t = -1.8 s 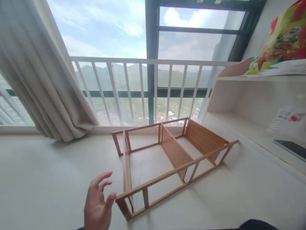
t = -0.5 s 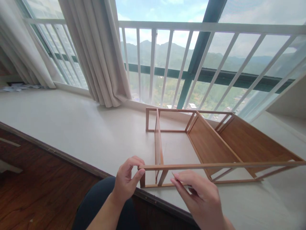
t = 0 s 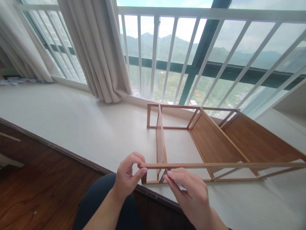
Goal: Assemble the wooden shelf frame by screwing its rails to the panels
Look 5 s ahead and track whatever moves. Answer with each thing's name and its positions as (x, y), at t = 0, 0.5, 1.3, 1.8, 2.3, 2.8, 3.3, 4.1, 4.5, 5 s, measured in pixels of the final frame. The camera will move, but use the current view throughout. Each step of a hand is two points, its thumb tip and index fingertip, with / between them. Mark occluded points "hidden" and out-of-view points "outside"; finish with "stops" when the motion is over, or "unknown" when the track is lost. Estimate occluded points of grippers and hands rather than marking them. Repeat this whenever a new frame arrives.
metal hex key: (179, 184) (176, 181) (174, 183) (174, 181) (173, 181) (176, 186) (174, 183) (172, 183) (173, 181) (171, 175)
small metal screw: (166, 171) (166, 170) (164, 169) (164, 168) (164, 168) (165, 171) (163, 169) (161, 167) (162, 166) (161, 162)
left hand: (144, 168)/(142, 167) (145, 167)/(142, 167) (141, 166)/(139, 166) (142, 166)/(140, 166) (143, 167)/(141, 167) (164, 174)/(171, 156) (161, 173)/(169, 156) (155, 165)/(170, 154) (156, 164)/(169, 154) (156, 162)/(168, 153)
right hand: (170, 178)/(168, 182) (167, 172)/(167, 177) (165, 173)/(165, 181) (166, 172)/(165, 178) (166, 172)/(167, 184) (168, 174)/(165, 178) (167, 173)/(163, 174) (166, 171)/(161, 174) (164, 170)/(163, 175) (163, 166)/(162, 174)

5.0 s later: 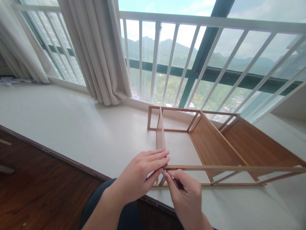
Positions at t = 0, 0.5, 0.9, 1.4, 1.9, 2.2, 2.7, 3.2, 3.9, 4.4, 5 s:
metal hex key: (176, 183) hidden hidden hidden (174, 192) (172, 185) (170, 183) (168, 182) stops
left hand: (161, 170)/(172, 160) (158, 168)/(169, 160) (149, 174)/(161, 169) (182, 201)/(187, 217) (173, 181)/(173, 189) (172, 177)/(173, 185) (169, 176)/(171, 185) (166, 170)/(169, 177) (164, 167)/(167, 174) stops
right hand: (167, 174)/(167, 183) (163, 171)/(171, 187) (171, 180)/(170, 189) (193, 201)/(184, 194) (178, 206)/(180, 197) (176, 203)/(173, 203) (173, 197)/(171, 201) (173, 188)/(165, 197) (171, 188)/(168, 200) (168, 189)/(167, 199) (166, 188)/(166, 200)

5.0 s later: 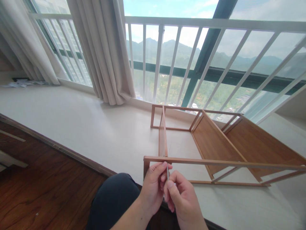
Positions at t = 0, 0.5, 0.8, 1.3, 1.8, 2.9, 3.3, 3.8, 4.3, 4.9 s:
metal hex key: (168, 174) (168, 174) (168, 174) (166, 174) (165, 173) (161, 181) (161, 180) (166, 177) (170, 176) (168, 173)
left hand: (166, 162)/(169, 168) (164, 158)/(171, 164) (166, 161)/(170, 168) (165, 162)/(169, 168) (164, 162)/(168, 168) (166, 162)/(168, 170) (167, 162)/(168, 172) (169, 167)/(168, 171) (170, 169)/(172, 177) (165, 166)/(168, 172)
right hand: (167, 179)/(167, 191) (168, 180)/(167, 191) (165, 182)/(170, 192) (164, 182)/(170, 193) (163, 183)/(166, 194) (158, 193)/(162, 204) (158, 193)/(162, 204) (166, 191)/(167, 201) (172, 189)/(169, 196) (170, 185)/(167, 193)

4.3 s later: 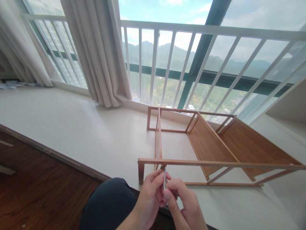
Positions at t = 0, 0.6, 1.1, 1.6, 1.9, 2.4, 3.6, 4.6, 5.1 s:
left hand: (165, 172)/(167, 181) (160, 170)/(163, 176) (161, 171)/(163, 175) (160, 171)/(162, 174) (160, 170)/(161, 174) (160, 169)/(162, 175) (160, 168)/(163, 173) (161, 168)/(165, 177) (165, 170)/(166, 180)
right hand: (167, 193)/(164, 200) (164, 190)/(162, 197) (164, 189)/(160, 196) (162, 189)/(160, 196) (162, 191)/(159, 197) (163, 189)/(161, 196) (162, 190)/(159, 199) (161, 190)/(158, 199) (163, 187)/(163, 195)

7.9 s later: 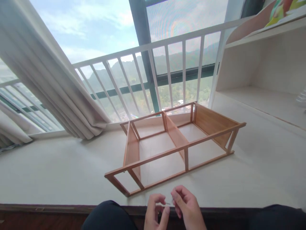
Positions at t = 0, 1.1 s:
metal hex key: (165, 205) (121, 190)
left hand: (165, 205)/(164, 202) (119, 197)/(125, 199)
right hand: (172, 191)/(172, 198) (119, 180)/(124, 186)

